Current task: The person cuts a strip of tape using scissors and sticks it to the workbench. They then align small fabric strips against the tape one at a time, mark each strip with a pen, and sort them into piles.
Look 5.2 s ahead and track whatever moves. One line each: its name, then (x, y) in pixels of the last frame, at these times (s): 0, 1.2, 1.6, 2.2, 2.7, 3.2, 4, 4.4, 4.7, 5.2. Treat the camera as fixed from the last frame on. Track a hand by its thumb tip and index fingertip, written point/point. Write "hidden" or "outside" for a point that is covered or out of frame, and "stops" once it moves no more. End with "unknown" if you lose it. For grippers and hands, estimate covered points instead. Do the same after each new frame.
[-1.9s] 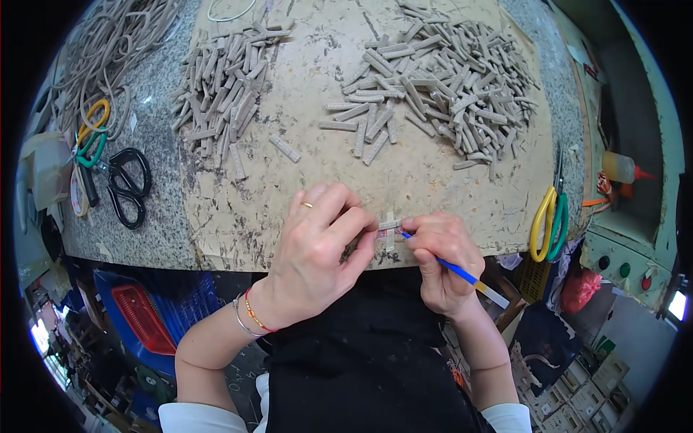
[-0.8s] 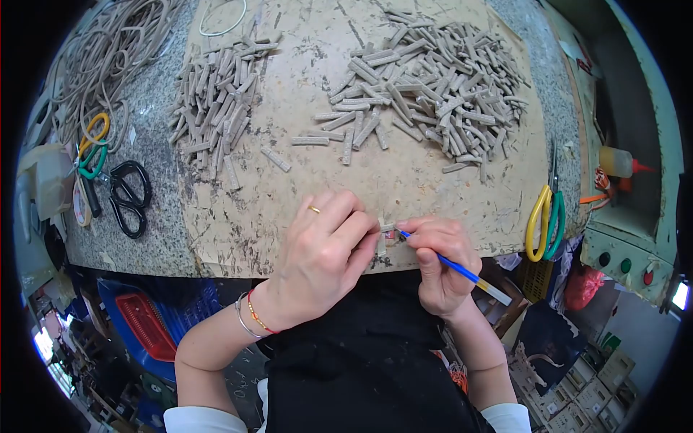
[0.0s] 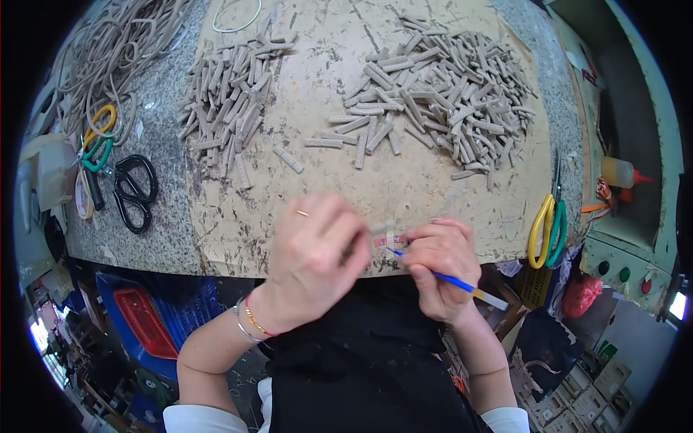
blue pen: (448, 279) (455, 273) (444, 280) (449, 275) (471, 268) (449, 275) (454, 272) (469, 272) (453, 275) (437, 279)
small grey fabric strip: (380, 231) (302, 151) (302, 151) hidden hidden hidden hidden hidden hidden hidden
small grey fabric strip: (361, 152) (389, 233) (387, 234) hidden hidden hidden hidden hidden hidden hidden
small grey fabric strip: (338, 137) (338, 137) (338, 137) (368, 185) (392, 224) (389, 232) (344, 202) (321, 187) stops
small grey fabric strip: hidden hidden hidden hidden (371, 161) (371, 161) (372, 163) (395, 231) (389, 233) (389, 233)
left hand: (352, 229)/(352, 227) (368, 241)/(372, 235) (365, 241)/(369, 236) (294, 130)/(288, 119) (378, 230)/(379, 224) (369, 241)/(371, 233) (347, 167)/(357, 159) (369, 239)/(372, 231) stops
right hand: (396, 262)/(404, 256) (406, 252)/(413, 243) (393, 257)/(404, 252) (401, 260)/(409, 256) (426, 246)/(427, 241) (400, 252)/(409, 244) (407, 256)/(412, 252) (423, 251)/(428, 244) (405, 252)/(412, 244) (391, 254)/(400, 251)

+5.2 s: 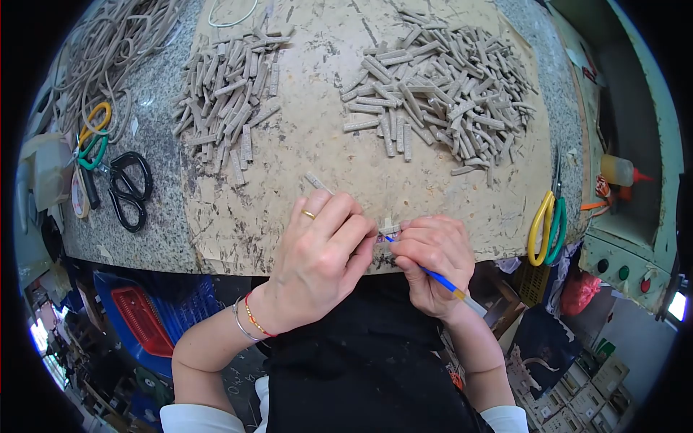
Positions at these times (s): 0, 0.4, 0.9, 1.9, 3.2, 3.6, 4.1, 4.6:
blue pen: (436, 277) (447, 272) (470, 267) (447, 276) (472, 271) (447, 275) (441, 278) (466, 269)
small grey fabric strip: (388, 229) (343, 185) (285, 131) stops
small grey fabric strip: (361, 126) (362, 126) (385, 210) (387, 229) (313, 140) stops
small grey fabric strip: hidden hidden (388, 138) (388, 138) (392, 225) (386, 229) (385, 230) hidden
small grey fabric strip: hidden hidden hidden hidden (369, 132) (369, 132) (369, 132) (389, 198)
left hand: (363, 238)/(368, 231) (341, 145)/(339, 139) (371, 228)/(374, 219) (363, 241)/(364, 233) (372, 231)/(376, 224) (361, 240)/(365, 235) (356, 234)/(358, 230) (369, 198)/(366, 195)
right hand: (390, 252)/(398, 248) (399, 256)/(404, 252) (427, 247)/(428, 240) (398, 250)/(408, 242) (428, 248)/(434, 241) (398, 249)/(408, 242) (391, 254)/(400, 250) (422, 251)/(426, 246)

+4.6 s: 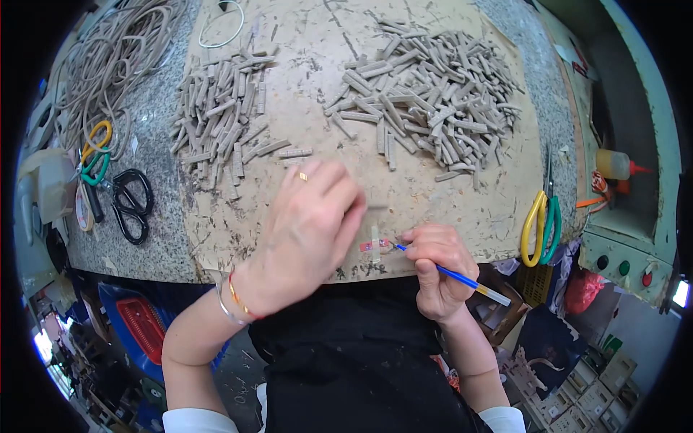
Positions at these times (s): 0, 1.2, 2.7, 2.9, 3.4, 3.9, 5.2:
blue pen: (450, 273) (434, 279) (441, 273) (434, 276) (425, 282) (442, 276) (457, 260)
small grey fabric strip: (374, 207) (374, 237) (332, 178) (332, 178) (332, 178) hidden hidden
small grey fabric strip: (343, 127) (343, 127) (380, 235) (374, 237) (374, 237) hidden hidden
left hand: (354, 207)/(350, 205) (352, 246)/(353, 241) (362, 242)/(364, 238) (353, 246)/(356, 241) (349, 242)/(351, 239) (239, 130)/(245, 103) (351, 226)/(349, 220)
right hand: (406, 256)/(411, 252) (385, 255)/(394, 248) (392, 252)/(398, 247) (386, 255)/(394, 249) (378, 260)/(386, 257) (394, 260)/(401, 258) (410, 240)/(413, 233)

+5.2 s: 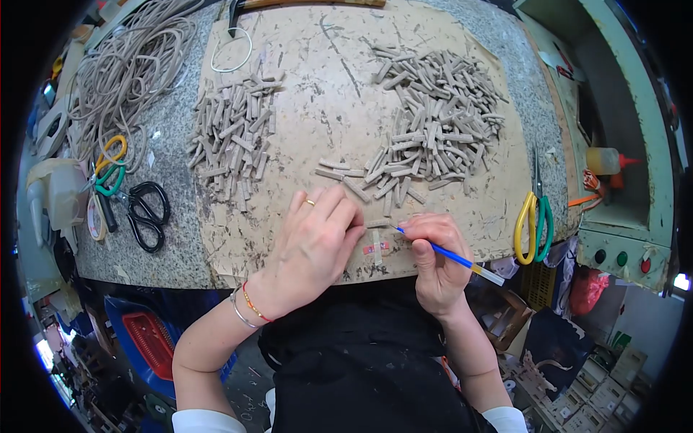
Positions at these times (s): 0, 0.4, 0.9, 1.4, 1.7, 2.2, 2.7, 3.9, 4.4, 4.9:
blue pen: (449, 254) (437, 266) (434, 272) (438, 271) (441, 270) (446, 265) (431, 271) (446, 266) (433, 274) (420, 278)
small grey fabric strip: (377, 224) (376, 240) (373, 240) (337, 221) (319, 203) (289, 173) stops
small grey fabric strip: (356, 191) (356, 191) (356, 191) (356, 191) (360, 193) (382, 237) (376, 240) (303, 191) stops
small grey fabric strip: (329, 174) (329, 174) (329, 174) (329, 174) (329, 174) (329, 174) (329, 174) (378, 234) (377, 239) (375, 240)
left hand: (354, 231)/(352, 225) (359, 248)/(357, 244) (356, 250)/(356, 246) (317, 227)/(317, 221) (347, 196)/(348, 188) (365, 243)/(362, 239) (355, 250)/(355, 244) (362, 248)/(368, 238) (359, 247)/(362, 243) (357, 247)/(360, 243)
right hand: (406, 240)/(409, 233) (392, 252)/(398, 244) (386, 257)/(393, 251) (392, 260)/(400, 257) (398, 258)/(403, 255) (404, 250)/(406, 245) (384, 255)/(392, 251) (406, 251)/(409, 246) (388, 255)/(394, 250) (378, 256)/(385, 253)

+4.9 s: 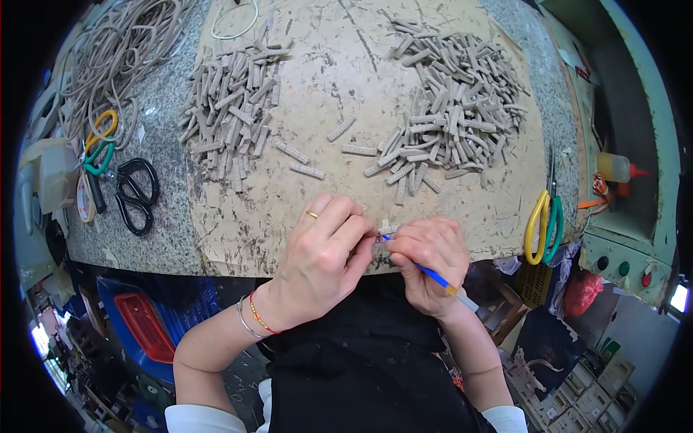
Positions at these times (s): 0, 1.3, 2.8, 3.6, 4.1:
blue pen: (432, 275) (445, 271) (469, 267) (444, 273) (445, 275)
small grey fabric strip: (386, 231) (313, 164) stops
small grey fabric strip: (341, 129) (389, 231) (334, 169) stops
small grey fabric strip: (379, 167) (379, 167) (389, 230) (385, 231) (339, 174)
left hand: (365, 237)/(368, 233) (368, 237)/(372, 231) (370, 239)/(376, 230) (361, 239)/(364, 234) (314, 175)/(315, 168)
right hand: (387, 249)/(396, 246) (398, 248)/(407, 242) (429, 244)/(431, 238) (393, 249)/(403, 245) (395, 258)/(405, 255)

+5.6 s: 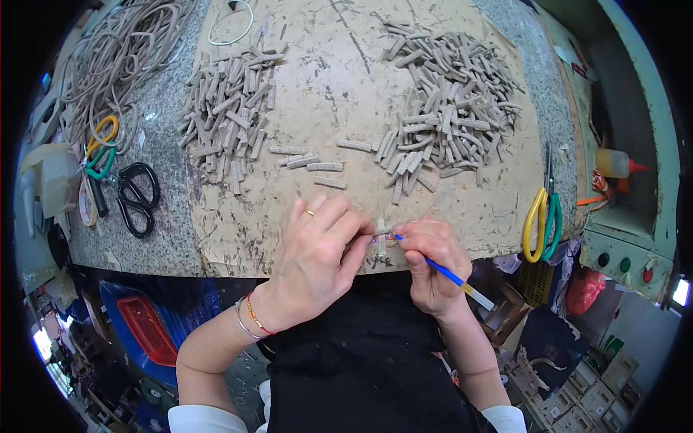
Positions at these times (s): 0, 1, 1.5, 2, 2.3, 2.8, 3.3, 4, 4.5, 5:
blue pen: (443, 271) (442, 270) (459, 270) (460, 261) (443, 265) (436, 270) (436, 270) (454, 264) (441, 270) (438, 271)
small grey fabric strip: (354, 145) (354, 145) (371, 184) (387, 222) (385, 230) (379, 231) (351, 194) (312, 143) (312, 143) hidden
small grey fabric strip: hidden hidden hidden hidden hidden hidden hidden (389, 230) (380, 231) (320, 154)
left hand: (361, 239)/(364, 234) (292, 154)/(289, 152) (350, 175)/(351, 171) (367, 232)/(368, 224) (367, 238)/(368, 231) (363, 241)/(360, 233) (349, 145)/(344, 137) (362, 245)/(377, 232) (358, 237)/(361, 233) (330, 164)/(325, 159)
right hand: (394, 251)/(403, 242) (398, 252)/(404, 252) (419, 249)/(419, 249) (418, 239)/(421, 233) (398, 244)/(404, 240) (388, 249)/(395, 245) (391, 253)/(397, 253) (408, 243)/(413, 239) (389, 249)/(398, 243) (390, 255)/(399, 253)

